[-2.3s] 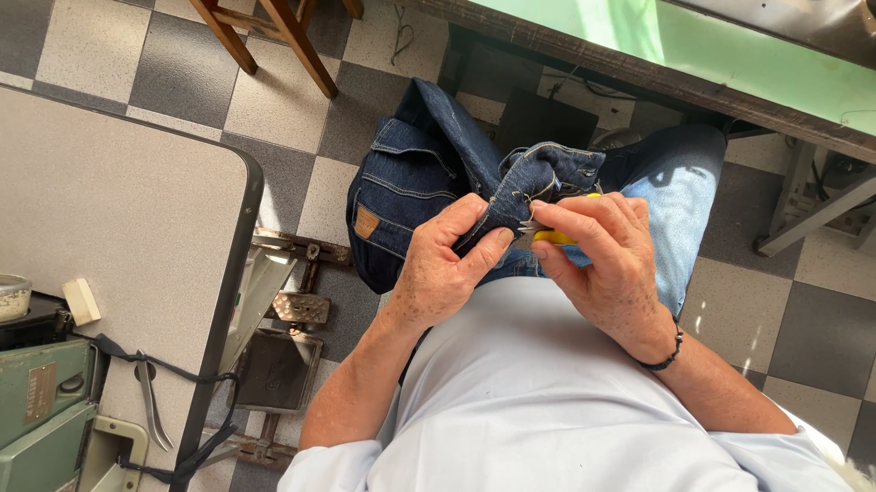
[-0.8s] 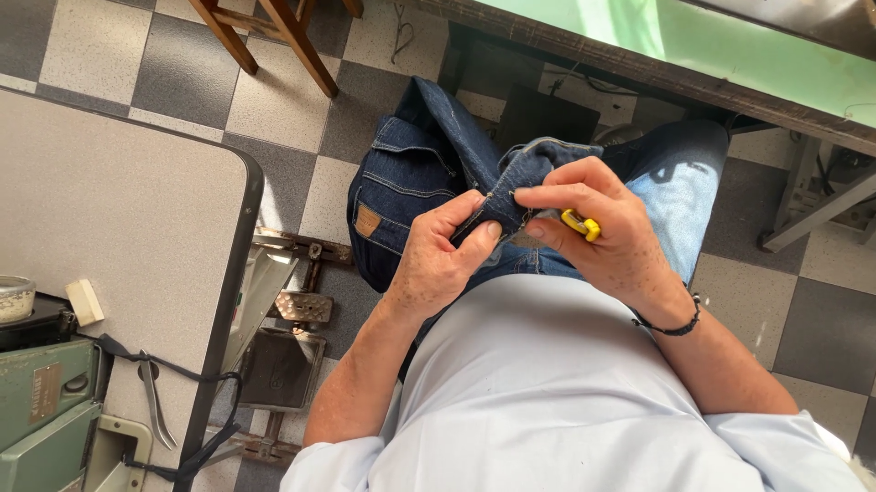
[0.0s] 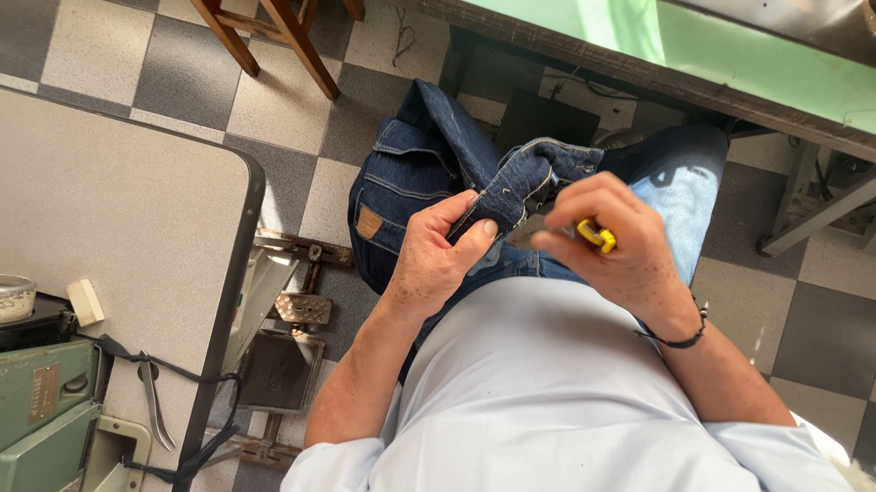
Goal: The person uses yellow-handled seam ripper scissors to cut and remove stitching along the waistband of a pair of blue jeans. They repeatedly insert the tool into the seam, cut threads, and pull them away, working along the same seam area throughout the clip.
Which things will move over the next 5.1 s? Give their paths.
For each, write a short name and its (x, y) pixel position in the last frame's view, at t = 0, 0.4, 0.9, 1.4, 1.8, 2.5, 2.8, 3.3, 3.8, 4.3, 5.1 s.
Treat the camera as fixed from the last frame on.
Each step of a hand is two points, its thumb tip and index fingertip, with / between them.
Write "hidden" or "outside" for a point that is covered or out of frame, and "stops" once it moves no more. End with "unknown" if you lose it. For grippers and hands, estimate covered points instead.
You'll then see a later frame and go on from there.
yellow-handled thread snips: (594, 235) (578, 239) (581, 252) (560, 246) (558, 244) (551, 240) (553, 240) (558, 248) (563, 251) (591, 232) (574, 210)
left hand: (494, 226)/(501, 226) (505, 226)/(510, 229) (514, 238)/(509, 228) (509, 233)/(506, 224) (508, 231)/(505, 224) (511, 224)/(506, 213) (507, 232)/(503, 227) (517, 227)/(514, 223) (517, 234)/(515, 229) (519, 223)/(516, 212) (505, 223)/(505, 212)
right hand: (535, 232)/(546, 225) (540, 212)/(537, 212) (582, 240)/(568, 229) (544, 246)/(528, 233) (543, 247)/(525, 233) (541, 242)/(520, 237) (542, 245)/(523, 242) (558, 232)/(528, 241) (562, 235)/(537, 247) (540, 228)/(561, 190) (577, 205)/(560, 186)

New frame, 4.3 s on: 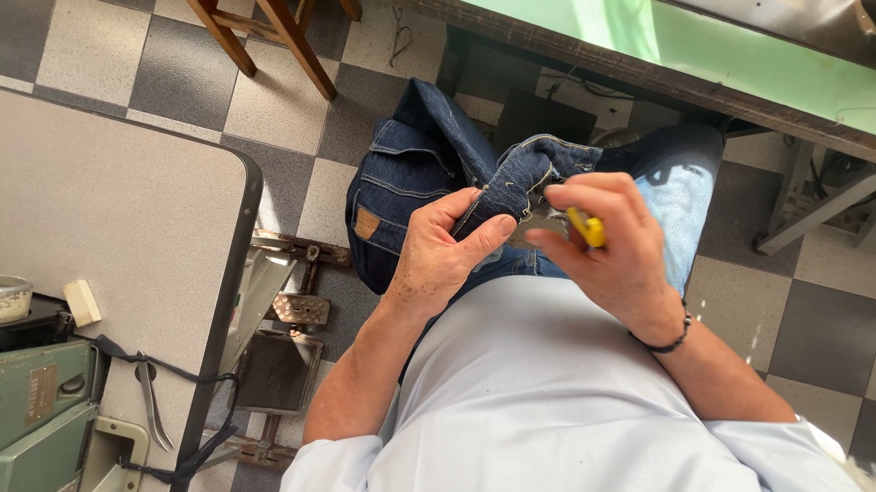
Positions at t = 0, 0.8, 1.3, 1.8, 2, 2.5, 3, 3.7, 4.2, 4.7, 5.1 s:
yellow-handled thread snips: (587, 228) (570, 206) (553, 237) (550, 237) (551, 237) (552, 239) (549, 243) (552, 236) (548, 237) (557, 237) (552, 230)
left hand: (515, 219)/(512, 209) (502, 220)/(501, 209) (501, 218)/(500, 205) (501, 222)/(501, 210) (501, 221)/(501, 213) (501, 232)/(501, 228) (501, 219)/(501, 210) (499, 226)/(497, 222) (505, 226)/(505, 219) (506, 227)/(506, 224) (507, 225)/(510, 218)
right hand: (536, 225)/(557, 186) (572, 201)/(556, 182) (540, 238)/(521, 224) (538, 243)/(516, 232) (537, 243)/(517, 230) (539, 241)/(524, 240) (544, 229)/(521, 234) (541, 243)/(519, 232) (542, 244)/(520, 241) (537, 242)/(529, 223) (531, 235)/(538, 197)

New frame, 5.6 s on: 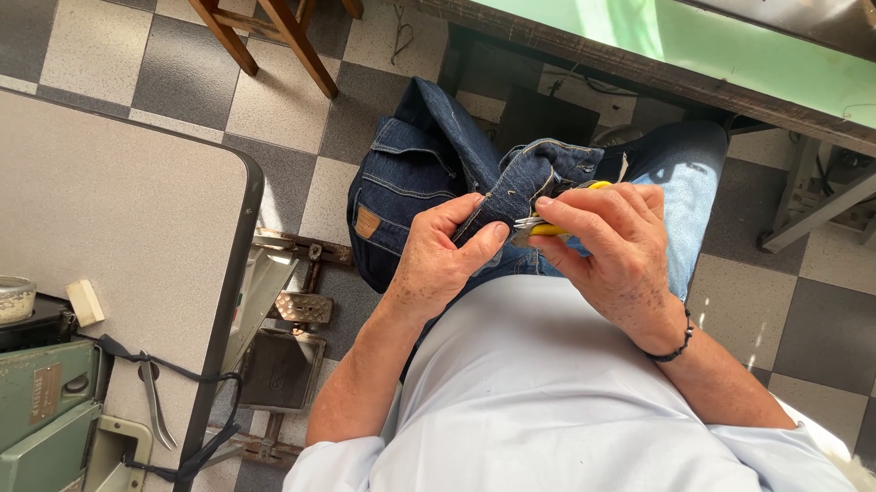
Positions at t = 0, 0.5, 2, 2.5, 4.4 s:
yellow-handled thread snips: (553, 227) (585, 217) (666, 197) (768, 163) (819, 183)
left hand: (504, 230)/(509, 220) (498, 228)/(502, 219) (486, 224)/(488, 225) (473, 244)/(470, 250) (465, 226)/(446, 229)
right hand: (533, 229)/(537, 202) (551, 232)/(563, 184) (632, 166)/(628, 178) (740, 138)/(729, 149) (854, 152)/(832, 126)

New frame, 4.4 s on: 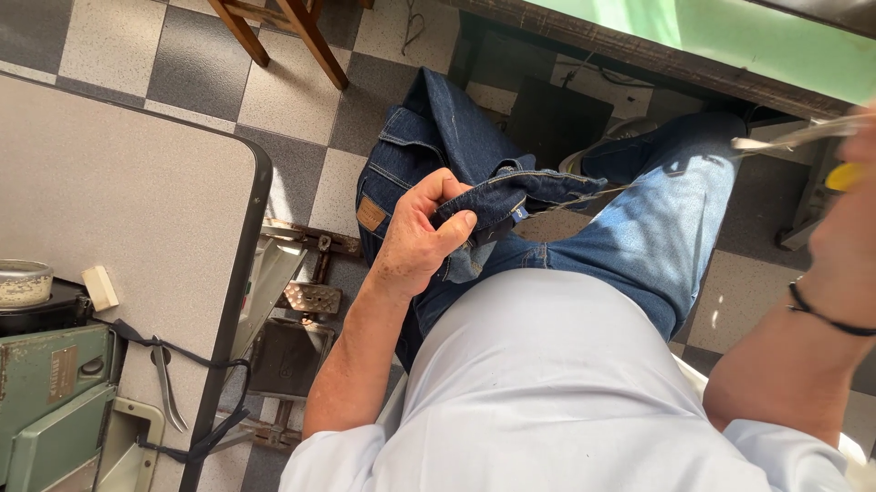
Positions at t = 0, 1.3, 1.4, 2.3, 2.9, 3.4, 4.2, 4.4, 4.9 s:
yellow-handled thread snips: (845, 176) (581, 184) (594, 159) (589, 191) (593, 185) (557, 148) (532, 227) (530, 227) (558, 256)
left hand: (473, 216)/(454, 219) (486, 219)/(478, 220) (486, 216)/(478, 218) (468, 215)/(450, 220) (486, 208)/(481, 195) (495, 214)/(496, 212) (500, 212)/(497, 198) (498, 228)/(494, 206) (484, 216)/(484, 201)
right hand: outside/(861, 116) (569, 192)/(564, 164) (601, 166)/(589, 138) (540, 196)/(551, 178) (555, 177)/(560, 155) (525, 156)/(527, 105) (552, 218)/(528, 210) (548, 220)/(523, 213) (546, 278)/(546, 242)

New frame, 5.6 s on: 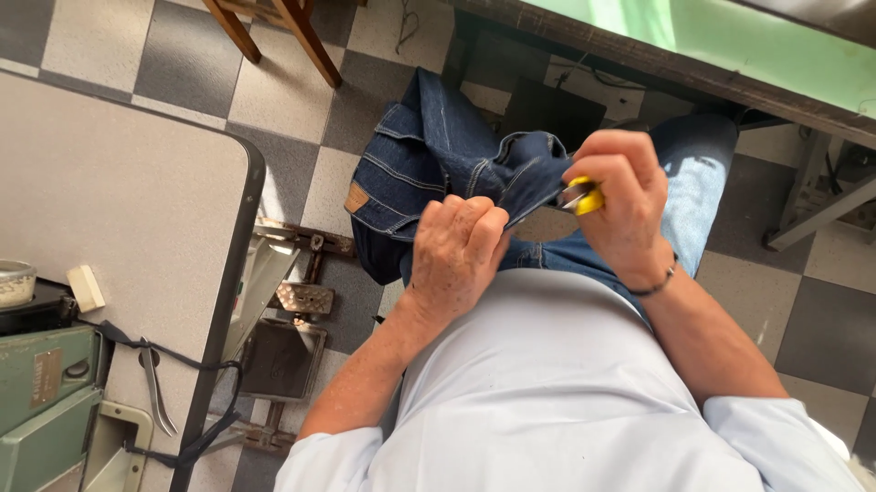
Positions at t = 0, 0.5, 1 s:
yellow-handled thread snips: (583, 195) (607, 192) (553, 239)
left hand: (504, 220)/(506, 220) (506, 195)/(504, 201) (489, 224)/(503, 234)
right hand: (559, 169)/(565, 172) (555, 197)/(574, 160) (557, 246)/(530, 233)

